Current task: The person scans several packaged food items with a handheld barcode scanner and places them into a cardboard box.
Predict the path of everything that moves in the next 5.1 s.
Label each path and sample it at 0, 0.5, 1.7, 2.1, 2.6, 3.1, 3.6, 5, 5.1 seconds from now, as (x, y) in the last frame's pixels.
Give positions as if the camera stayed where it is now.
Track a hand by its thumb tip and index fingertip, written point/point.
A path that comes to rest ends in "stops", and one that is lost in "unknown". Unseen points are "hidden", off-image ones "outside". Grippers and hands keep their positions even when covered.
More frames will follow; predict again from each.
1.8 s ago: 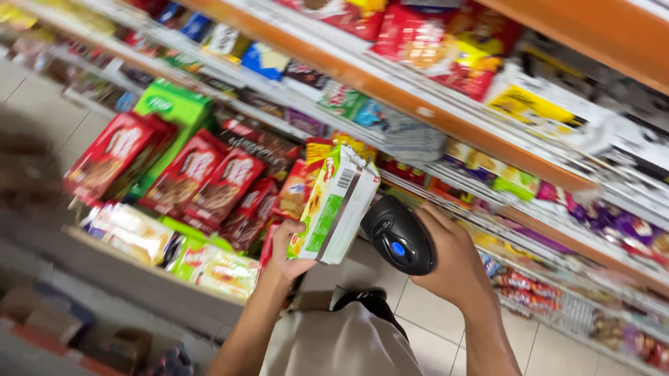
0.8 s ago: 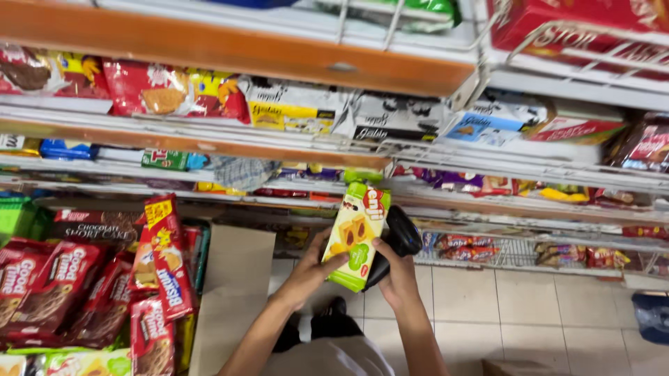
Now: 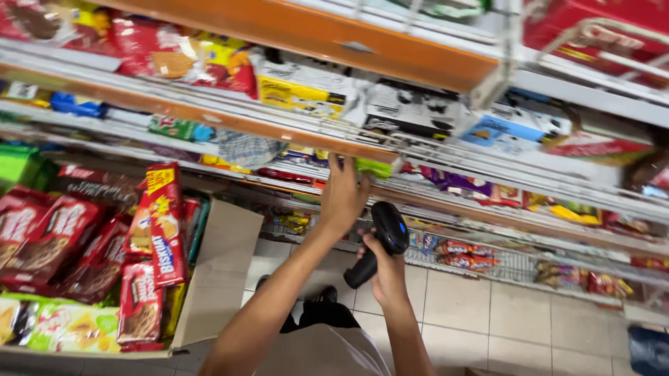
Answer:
black handheld barcode scanner: (386, 234) (306, 243) (214, 281) (215, 281) (227, 272) (270, 250) (342, 262) (406, 252) (404, 253)
green Genji biscuit pack: (69, 328) (69, 328) (151, 332) (137, 339) (42, 354) (159, 281) (276, 257) (376, 179) (378, 176)
left hand: (364, 178)/(349, 151) (235, 287)/(228, 268) (131, 302)/(96, 322) (114, 310)/(76, 333) (60, 332)/(17, 345) (142, 228)/(171, 225) (288, 212)/(299, 203) (372, 202)/(353, 156) (372, 191)/(353, 153)
right hand: (366, 240)/(372, 234) (294, 257)/(296, 249) (205, 303)/(206, 293) (205, 302)/(207, 294) (218, 292)/(220, 286) (262, 273)/(267, 252) (329, 284)/(337, 262) (393, 247)/(395, 244) (390, 249)/(392, 247)

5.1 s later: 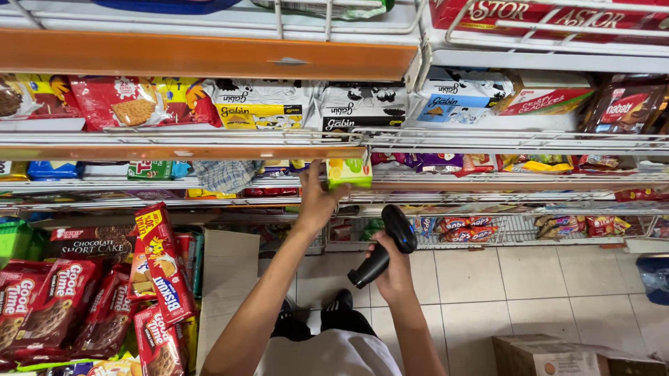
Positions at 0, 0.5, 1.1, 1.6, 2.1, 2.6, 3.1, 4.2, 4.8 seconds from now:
black handheld barcode scanner: (394, 236) (386, 241) (302, 250) (227, 306) (211, 316) (215, 318) (237, 295) (334, 248) (361, 240)
purple and cream Genji biscuit pack: (50, 371) (50, 371) (50, 371) (50, 371) outside outside outside (281, 258) (318, 232)
left hand: (348, 187)/(322, 157) (346, 174)/(326, 157) (259, 286)/(272, 272) outside outside outside outside (280, 257)/(284, 238) (318, 267)/(302, 237)
right hand: (379, 236)/(382, 234) (370, 248)/(373, 241) (291, 266)/(289, 250) (220, 332)/(215, 318) (203, 341)/(200, 330) (208, 341)/(205, 333) (234, 318)/(232, 311) (332, 270)/(333, 247) (341, 258)/(345, 231)

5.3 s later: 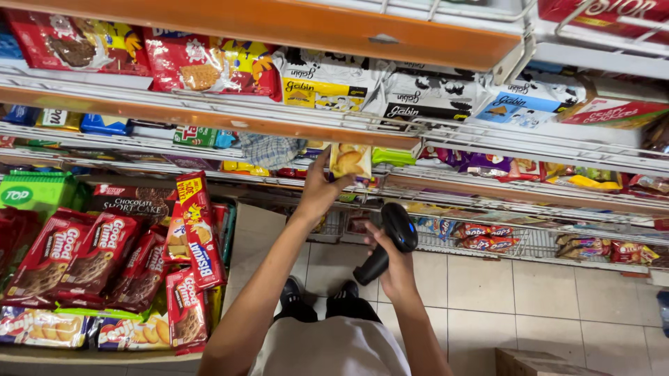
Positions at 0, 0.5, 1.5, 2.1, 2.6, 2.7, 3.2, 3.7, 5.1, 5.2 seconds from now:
black handheld barcode scanner: (395, 234) (390, 244) (378, 211) (394, 228) (368, 222) (344, 233) (294, 275) (244, 326) (249, 316) (247, 316)
blue checkered cloth: (270, 150) (266, 152) (330, 215) (308, 57) (306, 92) stops
purple and cream Genji biscuit pack: (134, 333) (134, 333) (134, 333) (134, 333) (134, 333) (134, 333) (134, 333) (134, 333) outside outside
left hand: (354, 176)/(335, 148) (324, 170)/(308, 146) (329, 228)/(311, 175) (326, 62)/(292, 27) (275, 151)/(274, 114) (280, 155)/(270, 128) (211, 317)/(201, 304) (154, 351)/(133, 357) (172, 353)/(151, 341) (181, 359)/(160, 350)
right hand: (378, 235)/(382, 228) (374, 246)/(376, 240) (360, 223)/(363, 201) (372, 237)/(374, 225) (351, 237)/(349, 227) (330, 251)/(326, 240) (288, 296)/(282, 286) (245, 349)/(237, 340) (248, 336)/(241, 329) (247, 337)/(242, 330)

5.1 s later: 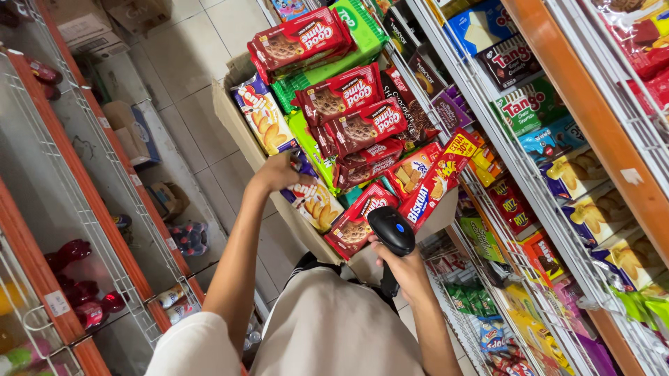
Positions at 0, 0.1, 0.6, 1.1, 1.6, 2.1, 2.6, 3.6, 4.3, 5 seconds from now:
black handheld barcode scanner: (391, 234) (390, 232) (402, 223) (457, 234) (496, 249) (490, 304) (507, 308) (510, 338) (479, 312) (375, 215)
purple and cream Genji biscuit pack: (311, 198) (312, 199) (346, 192) (439, 218) (446, 215) (463, 244) (495, 282) (575, 229) (603, 262) (603, 262)
purple and cream Genji biscuit pack: (263, 115) (263, 115) (263, 115) (263, 115) (263, 115) (263, 115) (263, 115) (263, 115) (263, 115) (280, 107)
left hand: (312, 184)/(305, 159) (314, 195)/(304, 171) (333, 180)/(329, 145) (443, 174)/(426, 147) (455, 196)/(466, 213) (466, 220)/(476, 230) (500, 272)/(500, 232) (564, 239)/(578, 200) (446, 299)/(453, 293) (301, 162)/(302, 119)
right hand: (376, 244)/(374, 233) (374, 244)/(373, 234) (381, 231)/(385, 219) (439, 229)/(434, 216) (473, 236)/(480, 233) (478, 308)/(492, 299) (477, 298)/(495, 283) (488, 327)/(498, 327) (464, 310)/(467, 303) (356, 220)/(360, 210)

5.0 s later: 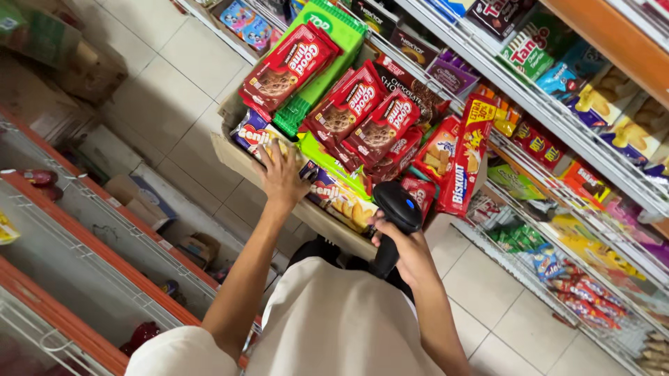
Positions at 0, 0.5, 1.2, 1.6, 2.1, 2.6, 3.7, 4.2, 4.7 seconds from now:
black handheld barcode scanner: (396, 213) (392, 208) (390, 211) (382, 211) (350, 207) (366, 202) (483, 240) (552, 279) (569, 274)
purple and cream Genji biscuit pack: (266, 142) (261, 137) (262, 135) (245, 142) (245, 149) (260, 141) (451, 228) (570, 154) (567, 125)
left hand: (305, 183)/(290, 143) (294, 177)/(290, 141) (286, 157)/(280, 144) (228, 145)/(227, 142) (207, 158)/(215, 155) (217, 141)/(225, 141) (440, 229)/(445, 177) (563, 163)/(560, 122) (574, 113)/(574, 107)
right hand: (379, 224)/(379, 213) (375, 216)/(376, 209) (372, 217)/(375, 209) (366, 220)/(369, 213) (334, 220)/(336, 213) (348, 212)/(349, 206) (450, 236)/(439, 218) (532, 268)/(539, 254) (552, 266)/(553, 253)

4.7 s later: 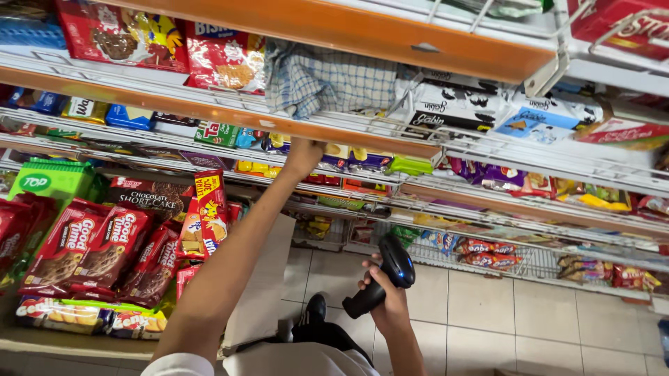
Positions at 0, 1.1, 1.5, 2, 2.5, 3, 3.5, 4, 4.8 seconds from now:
black handheld barcode scanner: (393, 266) (305, 276) (206, 323) (189, 329) (195, 327) (198, 325) (204, 326) (200, 328) (198, 325)
purple and cream Genji biscuit pack: (63, 313) (63, 313) (63, 313) (122, 307) (121, 306) (115, 306) (125, 307) (112, 314) outside
left hand: (327, 138)/(326, 133) (222, 310)/(225, 299) (124, 321)/(106, 313) (131, 283)/(93, 278) (120, 290)/(88, 282) (89, 281)/(87, 276) (128, 287)/(86, 274) (117, 297)/(98, 292) outside/(1, 361)
right hand: (374, 270)/(376, 256) (292, 292)/(290, 277) (189, 345)/(194, 330) (171, 349)/(177, 336) (177, 346)/(185, 334) (180, 344)/(187, 332) (184, 344)/(194, 330) (182, 345)/(189, 332) (182, 346)/(187, 335)

